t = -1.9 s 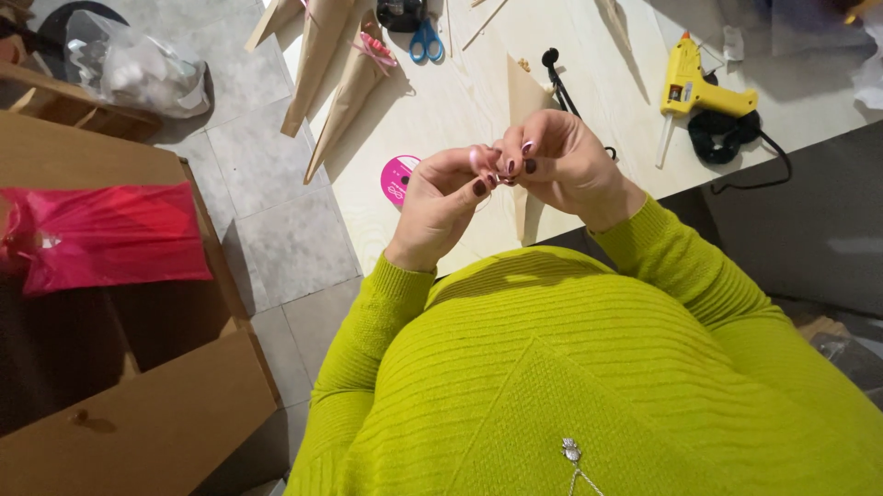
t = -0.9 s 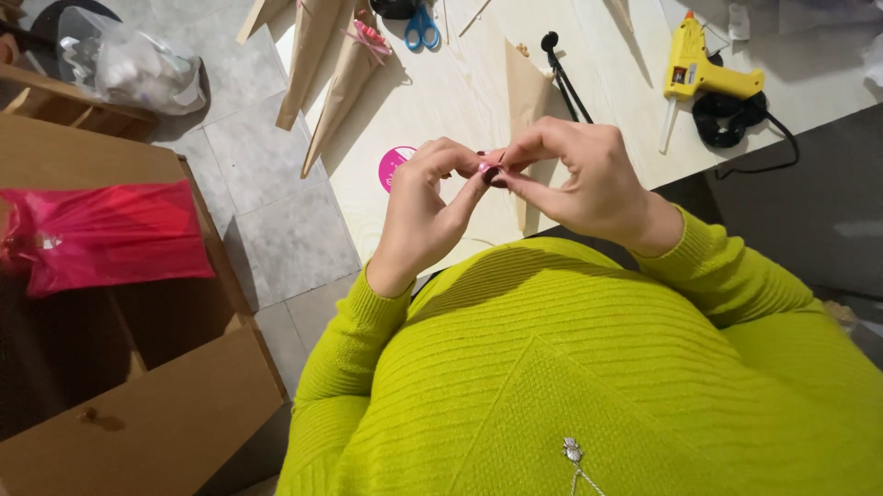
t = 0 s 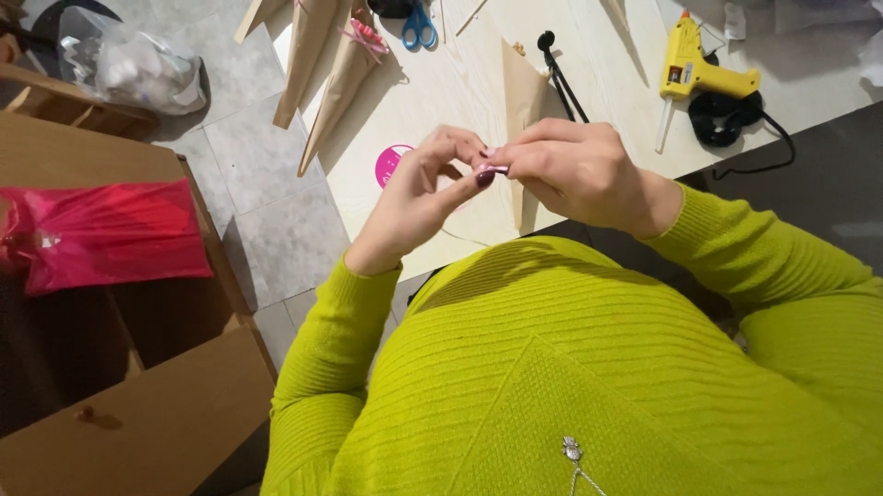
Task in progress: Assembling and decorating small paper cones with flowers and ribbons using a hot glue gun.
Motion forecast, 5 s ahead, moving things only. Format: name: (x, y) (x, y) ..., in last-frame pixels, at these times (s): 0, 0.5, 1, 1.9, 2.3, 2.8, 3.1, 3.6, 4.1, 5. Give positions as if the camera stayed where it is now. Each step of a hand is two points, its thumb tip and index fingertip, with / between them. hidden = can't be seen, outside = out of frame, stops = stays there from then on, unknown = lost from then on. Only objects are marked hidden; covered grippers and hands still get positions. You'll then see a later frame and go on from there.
thin pink ribbon: (491, 168) (492, 149) (496, 150) (500, 146) (529, 158) (488, 127) (487, 129) (480, 120) (473, 125) (509, 129)
left hand: (485, 177)/(484, 171) (485, 159)/(484, 153) (473, 146)/(481, 117) (458, 140)/(448, 105) (508, 172)/(519, 156) (491, 152)/(498, 138) (487, 149)/(501, 140) (476, 139)/(484, 123) (466, 143)/(477, 128) (440, 144)/(434, 138)
right hand: (505, 168)/(507, 164) (508, 156)/(501, 145) (516, 159)/(525, 152) (536, 157)/(549, 147) (546, 129)/(535, 99) (505, 139)/(500, 126) (505, 128)/(503, 128) (497, 167)/(495, 151) (503, 174)/(500, 151) (522, 113)/(511, 107)

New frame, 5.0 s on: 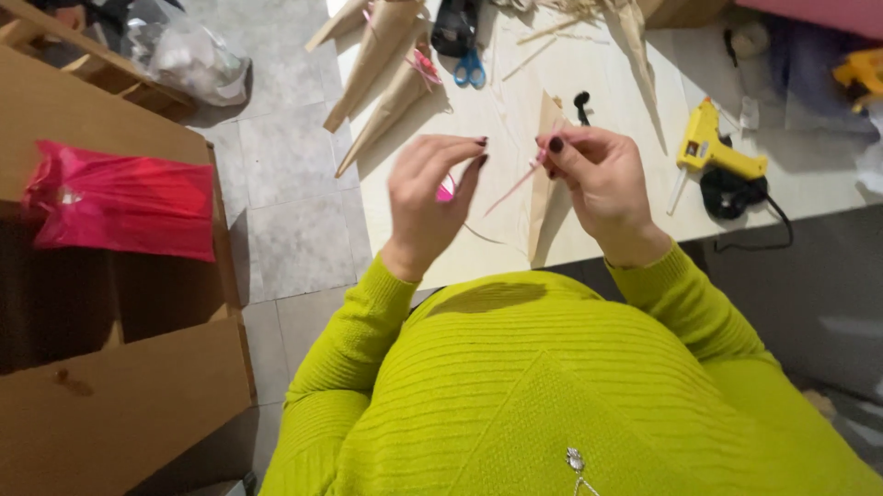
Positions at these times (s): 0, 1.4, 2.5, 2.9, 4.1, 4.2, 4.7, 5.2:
thin pink ribbon: (539, 160) (527, 165) (523, 168) stops
left hand: (481, 158)/(478, 150) (508, 175)/(510, 168) (504, 172)/(507, 164) (510, 178)/(507, 161) (511, 176)/(513, 163) (510, 178)/(511, 167) stops
right hand: (554, 148)/(544, 142) (540, 171)/(530, 165) (533, 176)/(522, 173) (533, 177)/(522, 175) (534, 174)/(524, 172) (533, 173)/(524, 171) (531, 182)/(523, 175) (533, 182)/(526, 174)

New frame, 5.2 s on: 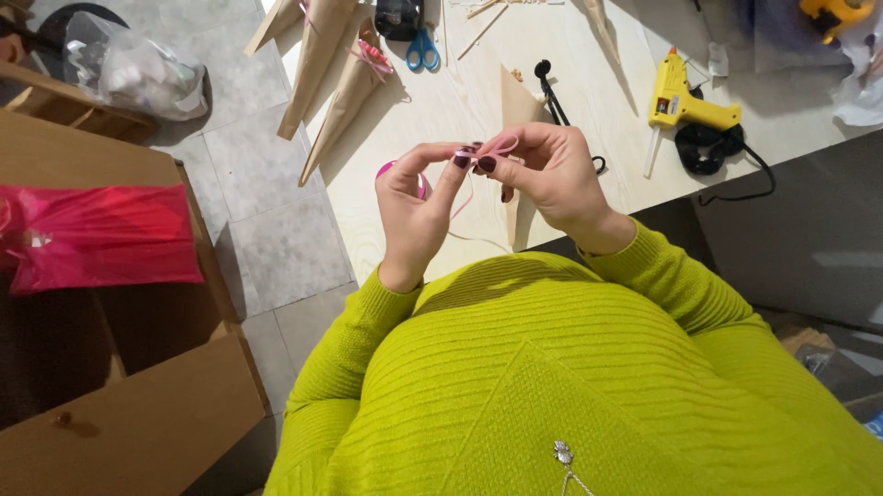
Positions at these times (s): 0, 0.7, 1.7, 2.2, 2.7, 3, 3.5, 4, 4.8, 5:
left hand: (462, 163)/(464, 153) (475, 172)/(469, 137) (465, 163)/(467, 151) (470, 158)/(437, 118) (473, 167)/(468, 145) (475, 165)/(475, 149) (475, 169)/(475, 155) (461, 153)/(452, 130) (471, 156)/(476, 136) (477, 159)/(472, 126)
right hand: (492, 162)/(484, 155) (500, 160)/(492, 154) (497, 154)/(489, 149) (496, 152)/(483, 147) (496, 156)/(490, 137) (497, 155)/(493, 142) (508, 145)/(500, 143) (492, 159)/(487, 138) (491, 148)/(492, 143) (496, 147)/(495, 142)

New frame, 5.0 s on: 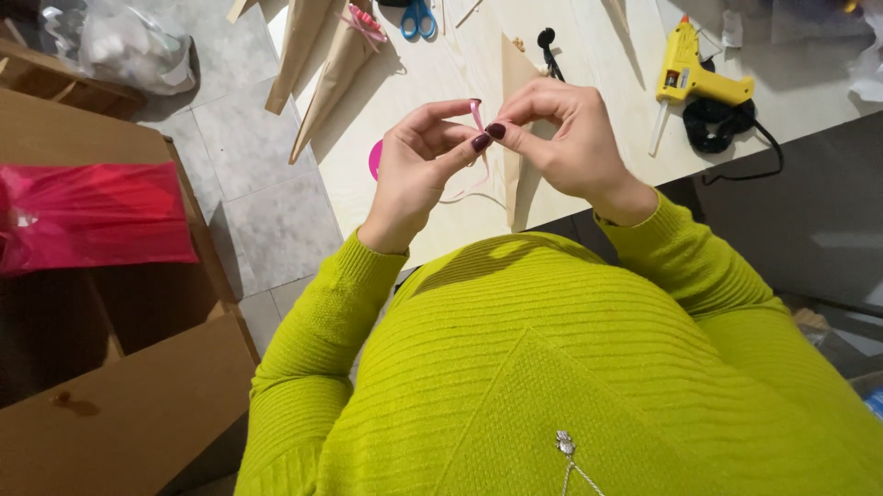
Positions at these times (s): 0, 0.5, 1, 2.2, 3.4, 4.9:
thin pink ribbon: (481, 130) (478, 125) (483, 134) (488, 143) (473, 159) (486, 158)
left hand: (478, 142)/(474, 106) (471, 134)/(461, 97) (476, 141)/(462, 102) (479, 159)/(467, 122) (461, 147)/(454, 124) (475, 183)/(463, 131)
right hand: (499, 129)/(498, 123) (484, 156)/(484, 146) (491, 176)/(493, 167) (501, 143)/(493, 127) (565, 136)/(564, 121) (540, 91)/(535, 89)

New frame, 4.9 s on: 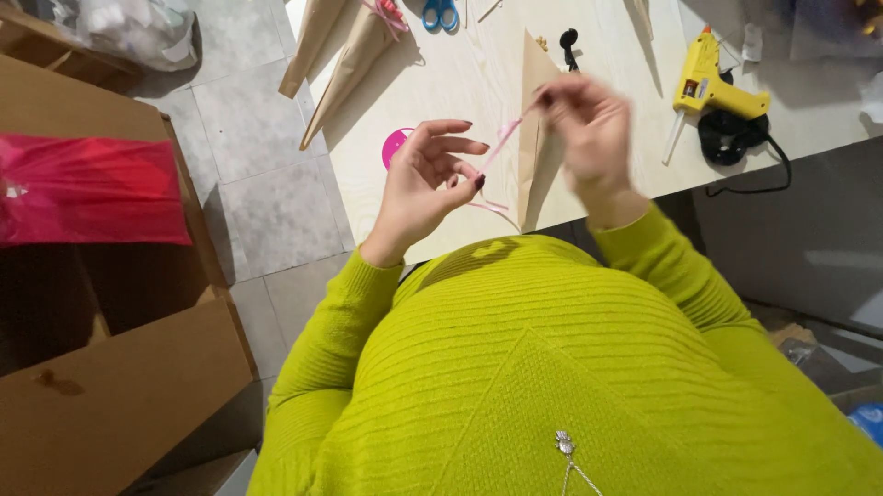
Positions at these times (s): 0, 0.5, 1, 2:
thin pink ribbon: (490, 158) (508, 146) (472, 183) (486, 186)
left hand: (478, 183)/(468, 130) (492, 206)/(509, 180) (453, 134)/(453, 126) (468, 175)/(477, 177)
right hand: (549, 94)/(543, 92) (574, 57)/(575, 38) (521, 144)/(511, 140) (497, 177)/(493, 180)

